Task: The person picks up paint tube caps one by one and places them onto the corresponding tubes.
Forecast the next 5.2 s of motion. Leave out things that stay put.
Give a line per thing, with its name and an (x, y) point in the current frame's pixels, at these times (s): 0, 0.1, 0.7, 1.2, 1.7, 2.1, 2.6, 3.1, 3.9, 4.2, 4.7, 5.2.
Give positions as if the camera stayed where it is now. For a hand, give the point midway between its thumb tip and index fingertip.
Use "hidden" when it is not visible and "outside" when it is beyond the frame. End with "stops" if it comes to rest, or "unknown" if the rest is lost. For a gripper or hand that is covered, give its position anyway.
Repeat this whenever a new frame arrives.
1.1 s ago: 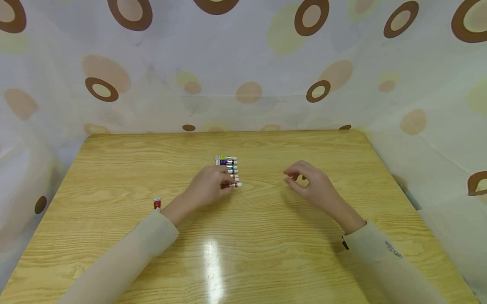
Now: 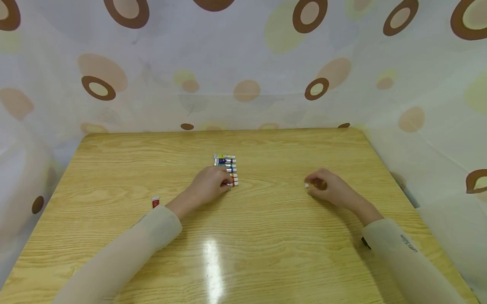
crimson paint tube: (155, 203) (155, 203) (155, 203) (155, 203) (155, 203) (155, 203) (154, 211) (158, 206) (181, 191) (190, 186) (209, 180) (221, 180)
small white tube cap: (307, 185) (307, 185) (307, 187) (305, 186) (305, 183) (304, 181) (301, 181) (300, 180) (298, 173) (293, 172) (277, 171) (261, 173)
left hand: (238, 185) (238, 185) (238, 186) (225, 182) (200, 186) (179, 196) (168, 210) (173, 207) (194, 191) (202, 187) (220, 181) (233, 181)
right hand: (309, 185) (309, 185) (308, 188) (306, 187) (306, 183) (304, 181) (301, 181) (301, 179) (300, 173) (294, 172) (280, 172) (265, 174)

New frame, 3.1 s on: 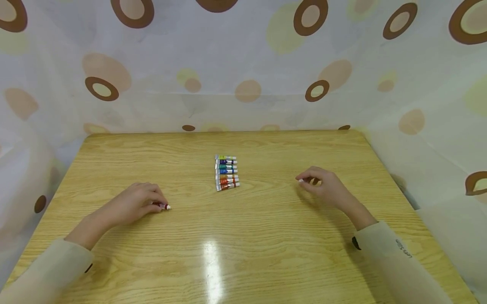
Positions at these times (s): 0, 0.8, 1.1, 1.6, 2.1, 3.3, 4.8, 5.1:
crimson paint tube: (161, 206) (184, 191) (192, 186) (212, 180) (223, 180) (236, 183) stops
small white tube cap: (301, 181) (299, 174) (293, 173) (278, 172) (262, 174) (247, 183) stops
left hand: (174, 207) (196, 191) (204, 187) (222, 181) (235, 181) (244, 186) stops
right hand: (301, 180) (301, 174) (295, 173) (280, 173) (266, 175) (253, 183) stops

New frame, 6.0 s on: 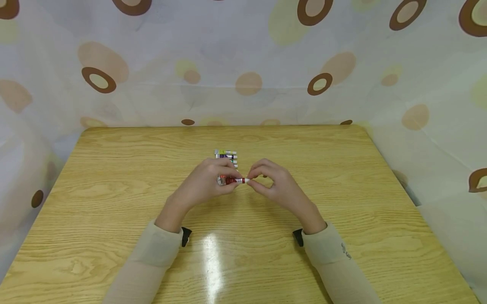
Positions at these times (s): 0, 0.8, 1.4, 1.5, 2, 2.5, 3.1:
right hand: (253, 182) (254, 180) (254, 179) (254, 179) (262, 175) (274, 169) (285, 161)

